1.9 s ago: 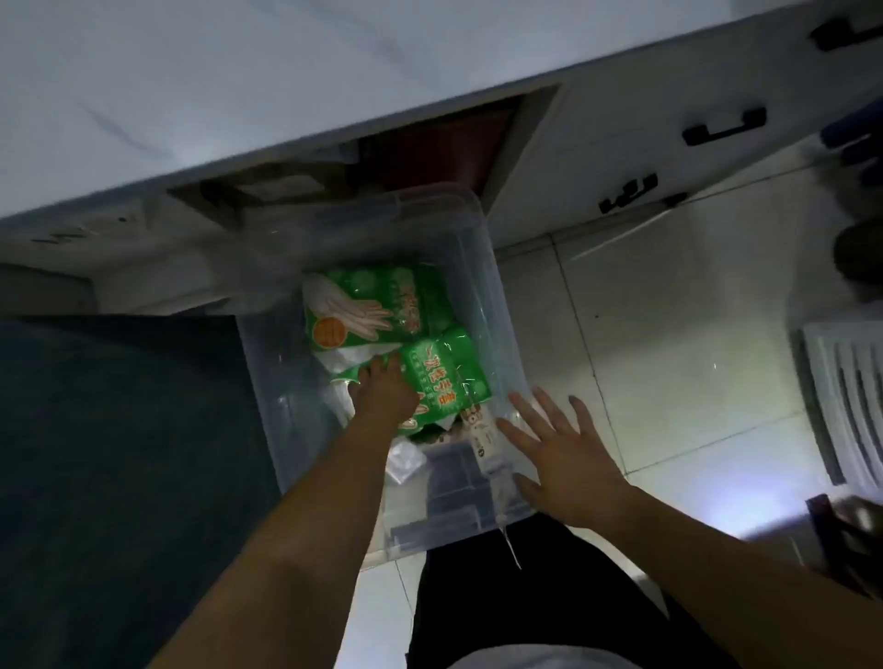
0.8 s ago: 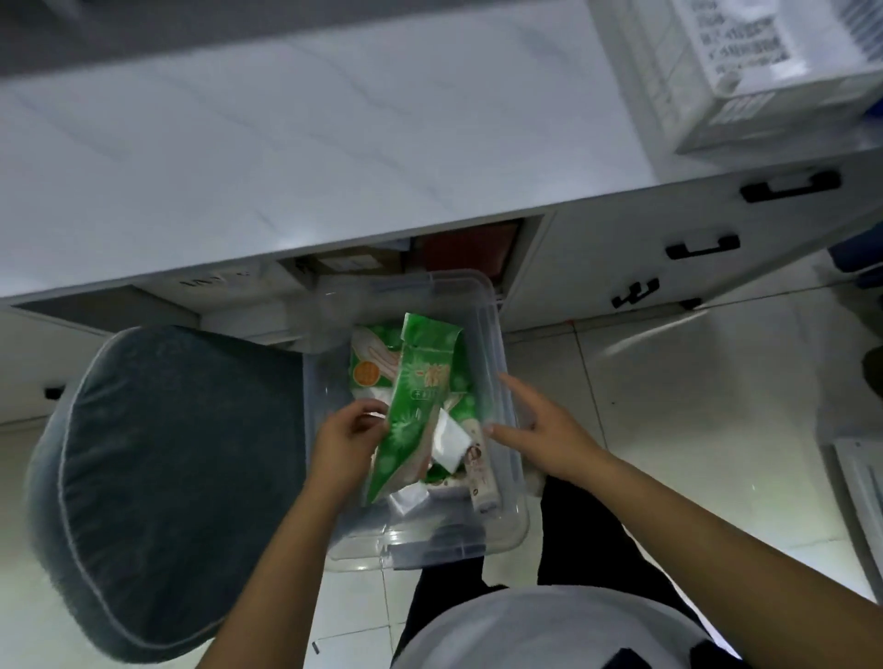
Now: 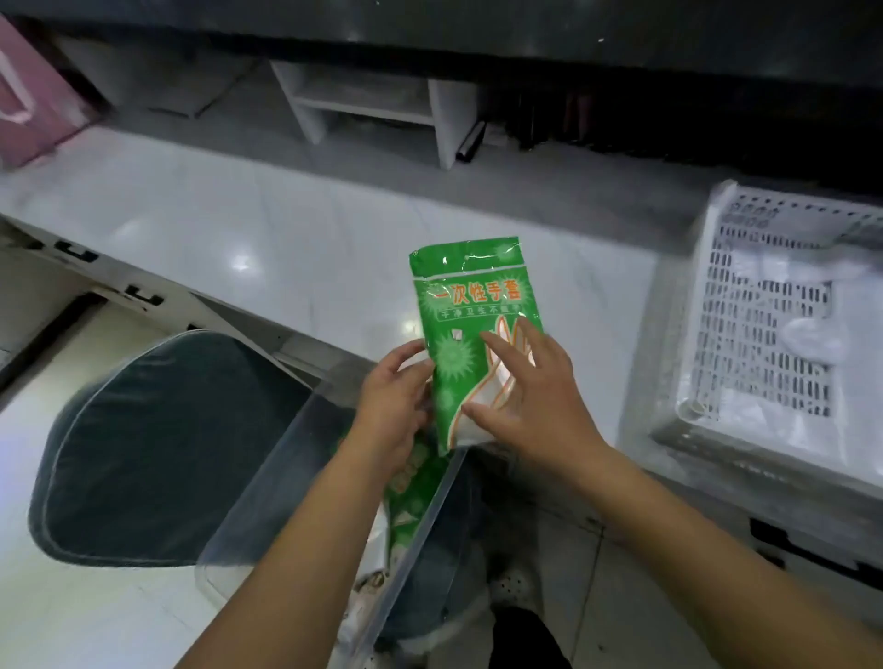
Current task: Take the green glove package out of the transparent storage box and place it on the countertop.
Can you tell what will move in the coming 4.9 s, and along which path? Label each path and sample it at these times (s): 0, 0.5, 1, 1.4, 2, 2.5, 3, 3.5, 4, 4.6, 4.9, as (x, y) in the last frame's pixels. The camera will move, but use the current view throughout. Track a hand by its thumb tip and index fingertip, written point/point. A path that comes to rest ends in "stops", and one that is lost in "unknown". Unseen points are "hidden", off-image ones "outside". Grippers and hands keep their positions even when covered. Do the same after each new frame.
green disposable glove package: (479, 338) (488, 320) (488, 320) (488, 320) (488, 320) (488, 320) (488, 320) (488, 320) (488, 320) hidden hidden
green disposable glove package: (361, 447) (361, 447) (361, 447) (379, 447) (366, 447) (323, 460) (373, 387) (416, 268) (518, 335) (480, 309) (483, 306)
left hand: (435, 370)/(433, 350) (468, 362)/(455, 320) (350, 494)/(320, 469) (363, 445)/(353, 451) (354, 447)/(347, 440) (326, 447)/(323, 432) (345, 367)/(333, 335) (423, 303)/(441, 291) (496, 374)/(480, 342) (451, 312)/(430, 302) (463, 310)/(460, 294)
right hand: (464, 411)/(483, 333) (480, 364)/(491, 314) (414, 544)/(404, 491) (426, 583)/(410, 524) (402, 557)/(404, 500) (334, 406)/(314, 385) (377, 344)/(372, 344) (491, 232)/(493, 230) (541, 386)/(537, 299) (491, 346)/(485, 300) (495, 342)/(492, 295)

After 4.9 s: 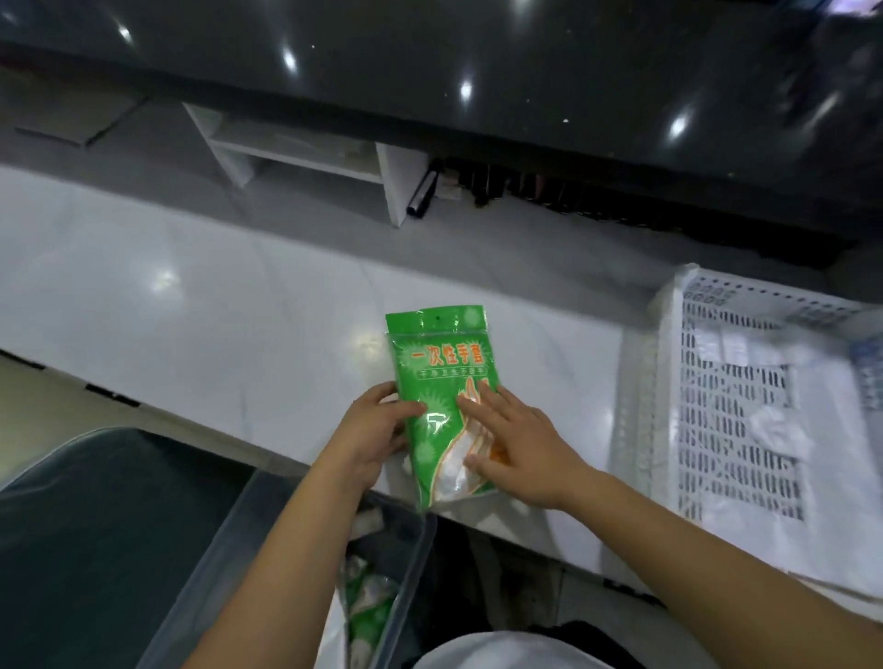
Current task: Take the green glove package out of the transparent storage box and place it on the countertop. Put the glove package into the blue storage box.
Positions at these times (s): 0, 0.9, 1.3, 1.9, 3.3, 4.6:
green disposable glove package: (448, 403) (721, 375) outside outside outside outside
left hand: (427, 411)/(421, 388) (782, 493)/(712, 406) outside outside outside outside
right hand: (466, 454)/(459, 392) outside outside outside outside outside

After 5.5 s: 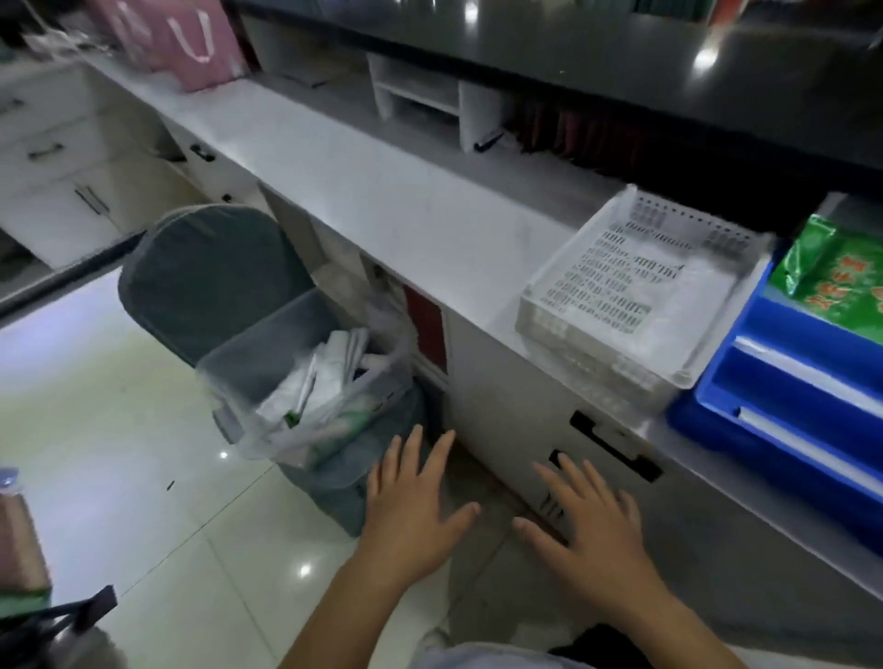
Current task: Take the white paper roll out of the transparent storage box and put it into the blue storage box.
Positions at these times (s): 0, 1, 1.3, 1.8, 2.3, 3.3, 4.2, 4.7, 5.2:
white banded roll of bags: hidden (306, 373) (306, 373) (306, 373) (312, 371) (239, 314) (255, 318) (290, 374) (287, 405)
left hand: (473, 500)/(444, 426) (245, 376)/(241, 347) (253, 397)/(266, 379) (287, 379)/(289, 375) (314, 380)/(313, 380) (224, 324)/(240, 312) (237, 327)/(256, 311) (263, 351)/(270, 353) unknown
right hand: (510, 514)/(527, 459) (291, 416)/(310, 394) (297, 432)/(320, 410) (281, 421)/(321, 407) (277, 417)/(314, 404) (250, 310)/(266, 303) (257, 319)/(277, 299) (292, 381)/(300, 369) (289, 411)/(305, 401)

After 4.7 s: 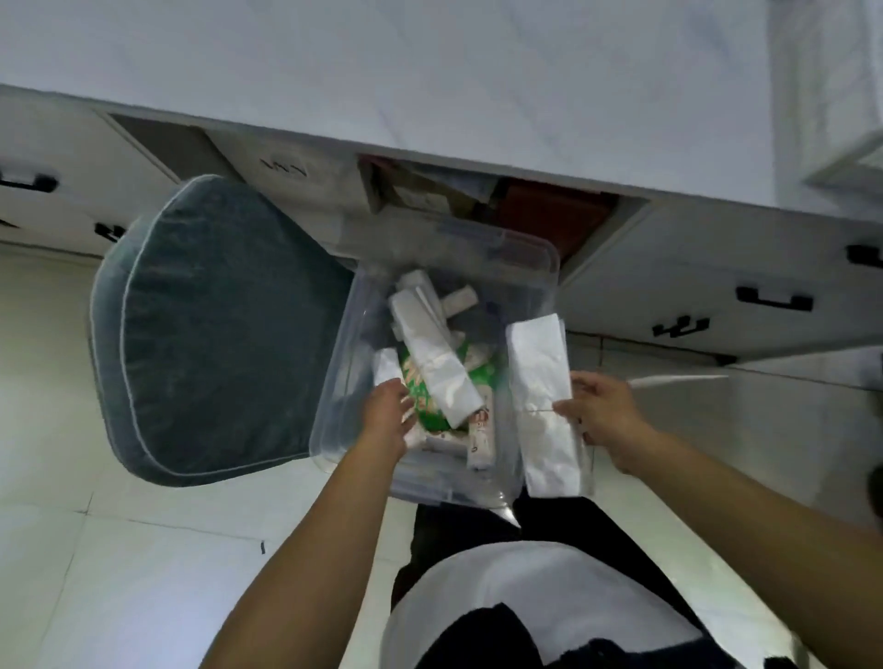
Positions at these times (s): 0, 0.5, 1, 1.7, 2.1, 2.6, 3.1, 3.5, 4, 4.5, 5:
white banded roll of bags: (546, 407) (537, 438) (541, 440) (623, 391) (733, 413) outside outside outside outside outside outside
white banded roll of bags: (389, 375) (400, 383) (409, 389) hidden hidden hidden hidden hidden hidden hidden hidden
right hand: (553, 412)/(548, 390) (542, 440)/(542, 415) (546, 444)/(545, 418) (669, 398)/(656, 360) (792, 423)/(765, 400) outside outside outside outside outside outside

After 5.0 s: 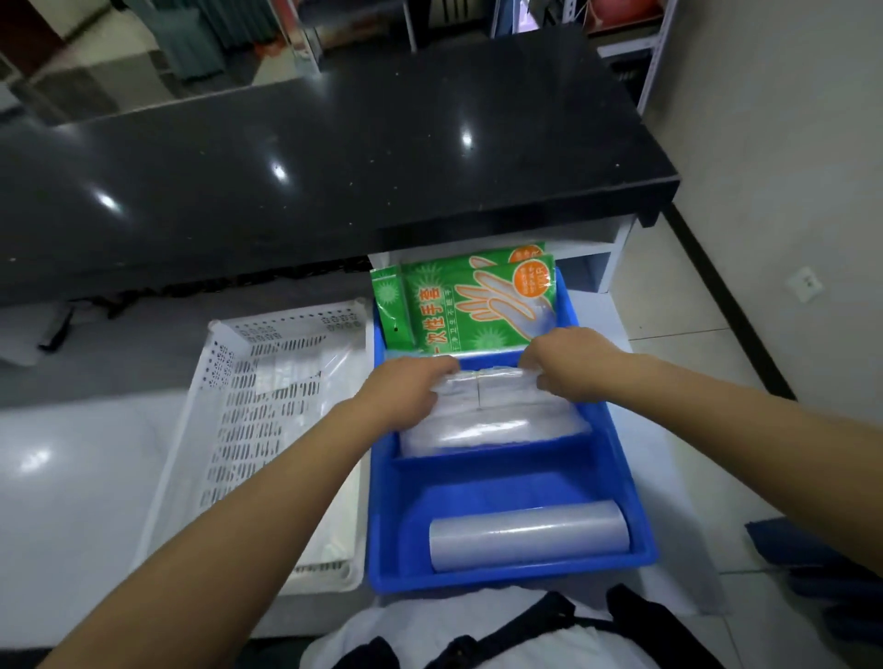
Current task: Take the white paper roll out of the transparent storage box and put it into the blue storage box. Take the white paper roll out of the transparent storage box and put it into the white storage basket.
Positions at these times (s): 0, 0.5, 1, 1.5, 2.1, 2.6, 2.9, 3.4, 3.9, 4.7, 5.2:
left hand: (427, 389)/(454, 367) (434, 387)/(447, 354) (448, 416)/(427, 349) outside/(195, 602) outside outside outside outside outside outside outside
right hand: (541, 375)/(529, 372) (541, 376)/(526, 342) (494, 413)/(510, 348) (308, 607)/(304, 510) outside outside outside outside outside outside outside

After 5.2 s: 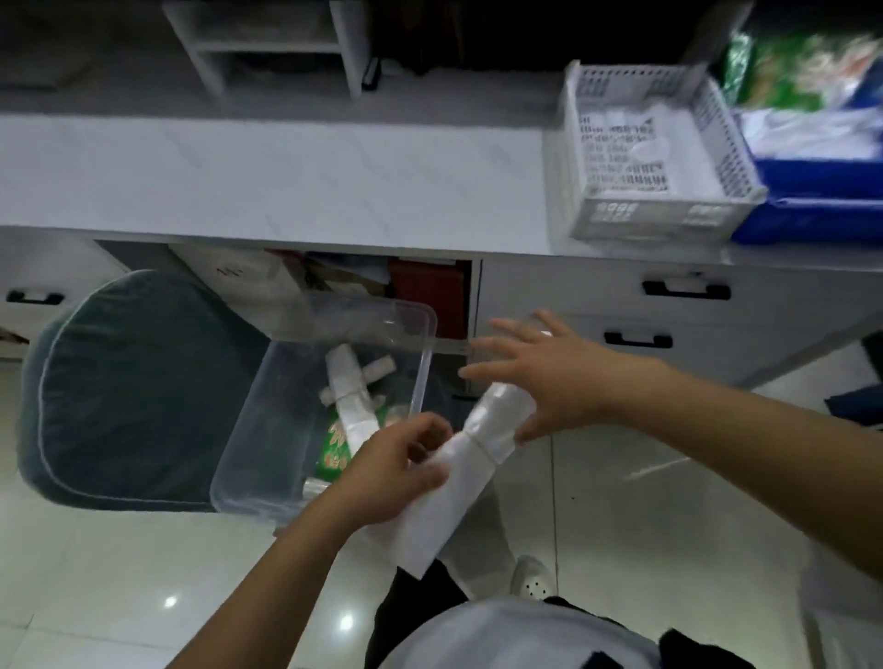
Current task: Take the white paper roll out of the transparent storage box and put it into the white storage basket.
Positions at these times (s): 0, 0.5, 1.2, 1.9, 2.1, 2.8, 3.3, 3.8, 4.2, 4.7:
long white banded roll of bags: (462, 476) (617, 494) (691, 332) (628, 170) (624, 162) (585, 175) (584, 176) (584, 176) (584, 176) hidden
left hand: (447, 469)/(453, 439) (606, 506)/(650, 442) (727, 319)/(733, 302) (636, 100)/(635, 91) (632, 92)/(635, 88) (580, 141)/(582, 124) (576, 134)/(557, 131) (513, 347)/(448, 329) (436, 445)/(383, 440) (372, 440)/(351, 436)
right hand: (506, 440)/(458, 371) (743, 440)/(726, 440) (840, 200)/(822, 135) (666, 130)/(669, 112) (657, 127)/(655, 108) (596, 180)/(608, 147) (607, 173)/(601, 147) (557, 302)/(513, 271) (489, 400)/(462, 373) (424, 425)/(406, 399)

